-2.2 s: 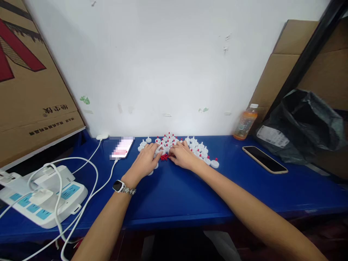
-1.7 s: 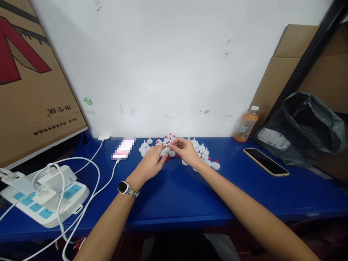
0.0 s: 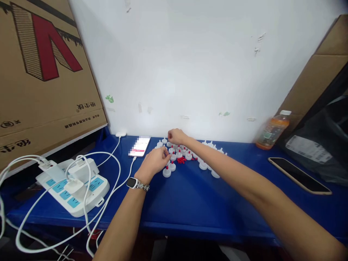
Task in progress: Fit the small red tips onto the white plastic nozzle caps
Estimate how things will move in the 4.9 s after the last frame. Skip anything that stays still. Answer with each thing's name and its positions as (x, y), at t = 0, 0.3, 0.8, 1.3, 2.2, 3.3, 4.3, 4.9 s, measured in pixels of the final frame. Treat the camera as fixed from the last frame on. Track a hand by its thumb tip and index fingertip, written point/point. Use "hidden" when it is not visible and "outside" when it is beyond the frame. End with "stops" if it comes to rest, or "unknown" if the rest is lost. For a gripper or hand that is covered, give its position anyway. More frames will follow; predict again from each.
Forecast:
white plastic nozzle cap: hidden (163, 149) (175, 149) (176, 152) (185, 150) (186, 146) (164, 150) hidden
white plastic nozzle cap: hidden hidden hidden hidden hidden hidden (160, 152) (174, 151)
small red tip: hidden hidden hidden hidden (190, 144) (183, 138) (164, 144) hidden
left hand: (170, 155)/(168, 158) (169, 152)/(166, 155) (179, 152)/(180, 146) (180, 153)/(180, 149) (188, 155)/(188, 148) (182, 150)/(176, 137) (160, 148)/(158, 150) (177, 154)/(176, 151)
right hand: (170, 140)/(169, 140) (164, 138)/(164, 137) (180, 144)/(178, 146) (185, 161)/(186, 162) (190, 145)/(191, 147) (180, 134)/(184, 137) (165, 146)/(166, 146) (187, 158)/(187, 156)

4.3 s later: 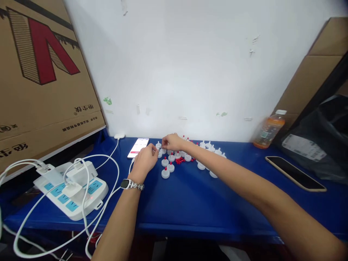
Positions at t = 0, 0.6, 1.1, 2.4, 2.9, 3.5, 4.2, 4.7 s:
white plastic nozzle cap: (159, 154) (173, 152) (173, 153) (176, 153) (176, 153) (181, 155) (184, 156) (176, 142)
small red tip: hidden hidden hidden hidden hidden (187, 149) (184, 149) (175, 137)
left hand: (159, 150)/(157, 151) (176, 155)/(175, 153) (177, 155)/(176, 153) (179, 156)/(178, 155) (180, 157)/(178, 155) (185, 158)/(184, 154) (189, 159)/(187, 146) (169, 152)/(168, 157)
right hand: (164, 147)/(165, 147) (186, 159)/(186, 157) (186, 159)/(187, 158) (184, 160)/(185, 157) (185, 161)/(188, 161) (188, 149)/(190, 151) (184, 148)/(190, 151) (176, 136)/(175, 136)

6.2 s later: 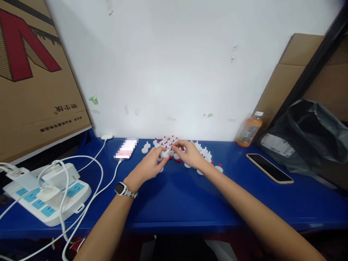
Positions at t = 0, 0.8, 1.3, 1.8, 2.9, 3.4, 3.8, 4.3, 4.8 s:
white plastic nozzle cap: (165, 154) (171, 156) (171, 156) (158, 151) hidden hidden hidden hidden hidden
white plastic nozzle cap: (145, 150) (145, 150) (145, 150) (144, 151) (159, 152) (164, 151) (168, 153) (169, 155) (150, 154)
small red tip: (172, 147) (175, 151) (171, 150) (156, 143) hidden hidden hidden hidden hidden
small red tip: hidden hidden hidden hidden (169, 155) (172, 147) (170, 147) (168, 149) (155, 144)
left hand: (169, 156)/(169, 152) (175, 160)/(173, 161) (174, 159)/(173, 162) (142, 149)/(143, 149) (163, 153)/(163, 153) (168, 155)/(168, 148) (171, 158)/(171, 146) (172, 159)/(172, 143) (139, 147)/(142, 145)
right hand: (173, 148)/(172, 152) (175, 150)/(177, 154) (172, 149)/(176, 153) (155, 142)/(155, 144) (168, 155)/(169, 156) (173, 147)/(173, 149) (170, 148)/(172, 150) (169, 149)/(173, 152) (150, 151)/(150, 151)

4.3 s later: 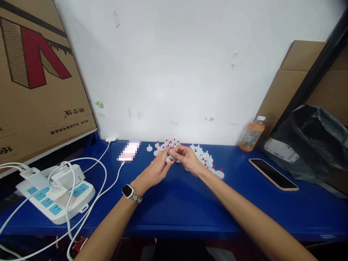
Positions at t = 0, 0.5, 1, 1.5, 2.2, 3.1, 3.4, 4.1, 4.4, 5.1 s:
white plastic nozzle cap: (169, 159) (151, 157) (149, 150) hidden hidden hidden hidden hidden hidden hidden
white plastic nozzle cap: (150, 149) (150, 149) (156, 151) (162, 154) (163, 155) (170, 155) (193, 146) (193, 147) hidden hidden
white plastic nozzle cap: hidden hidden hidden hidden hidden hidden hidden hidden (183, 150) (175, 156)
small red tip: (169, 153) (157, 148) (149, 144) hidden hidden hidden hidden hidden hidden hidden
small red tip: hidden hidden hidden hidden (168, 152) (175, 150) (192, 138) (192, 143) hidden hidden
left hand: (172, 163)/(173, 147) (141, 150)/(144, 149) (142, 153)/(143, 152) (165, 158)/(165, 152) (166, 158)/(166, 153) (176, 160)/(171, 142) (183, 151)/(182, 142) (186, 153)/(185, 148) (184, 157)/(183, 146) (179, 159)/(179, 152)
right hand: (170, 153)/(173, 156) (152, 154)/(152, 154) (148, 146)/(150, 144) (169, 147)/(168, 153) (169, 153)/(170, 155) (176, 149)/(179, 152) (193, 136)/(194, 137) (194, 143)/(194, 144) (186, 145)/(187, 147) (184, 162)/(185, 162)

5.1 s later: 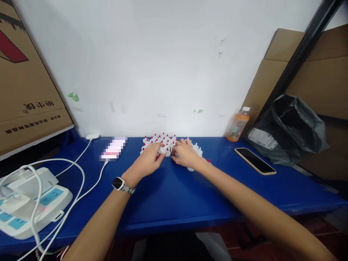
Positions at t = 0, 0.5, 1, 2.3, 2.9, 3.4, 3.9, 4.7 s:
white plastic nozzle cap: (163, 150) (166, 146) (170, 147) (183, 143) hidden hidden hidden hidden
white plastic nozzle cap: hidden hidden hidden hidden (162, 148) (163, 148) (166, 148) (158, 140)
small red tip: hidden (171, 141) (171, 140) (182, 137) hidden hidden hidden hidden
small red tip: hidden hidden hidden hidden hidden hidden (167, 143) (155, 132)
left hand: (166, 153)/(167, 146) (167, 150)/(169, 141) (172, 152)/(173, 139) (173, 151)/(174, 145) (164, 150)/(164, 146) (165, 151)/(166, 148) (169, 153)/(170, 141) (151, 143)/(148, 132)
right hand: (173, 156)/(173, 155) (170, 141)/(172, 144) (174, 139)/(176, 146) (184, 140)/(184, 139) (170, 147)/(170, 149) (170, 151)/(171, 151) (168, 144)/(169, 145) (155, 131)/(156, 130)

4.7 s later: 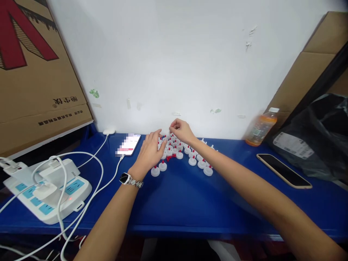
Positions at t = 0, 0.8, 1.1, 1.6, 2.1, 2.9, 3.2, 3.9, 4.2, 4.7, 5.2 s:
white plastic nozzle cap: (173, 139) (163, 137) hidden hidden hidden hidden hidden hidden hidden hidden hidden
white plastic nozzle cap: hidden hidden hidden hidden (203, 148) (168, 149) (171, 151) (178, 152) (191, 143) (186, 145) (189, 150)
small red tip: (171, 131) (162, 132) hidden hidden hidden hidden hidden hidden hidden hidden hidden
small red tip: hidden hidden hidden hidden hidden hidden hidden (182, 146) (193, 135) (188, 141) (189, 145)
left hand: (168, 142)/(164, 131) (163, 144)/(165, 140) (172, 147)/(173, 143) (192, 151)/(193, 151) (195, 146)/(196, 143) (171, 151)/(172, 148) (172, 153)/(174, 152) (180, 156)/(181, 144) (189, 149)/(186, 131) (180, 147)/(181, 143) (181, 147)/(182, 146)
right hand: (171, 130)/(171, 129) (163, 133)/(161, 133) (178, 132)/(177, 133) (209, 145)/(206, 147) (203, 144)/(201, 145) (176, 158)/(177, 156) (176, 157)/(178, 156) (181, 145)/(185, 154) (194, 136)/(195, 140) (191, 143)/(189, 145) (192, 146)/(190, 148)

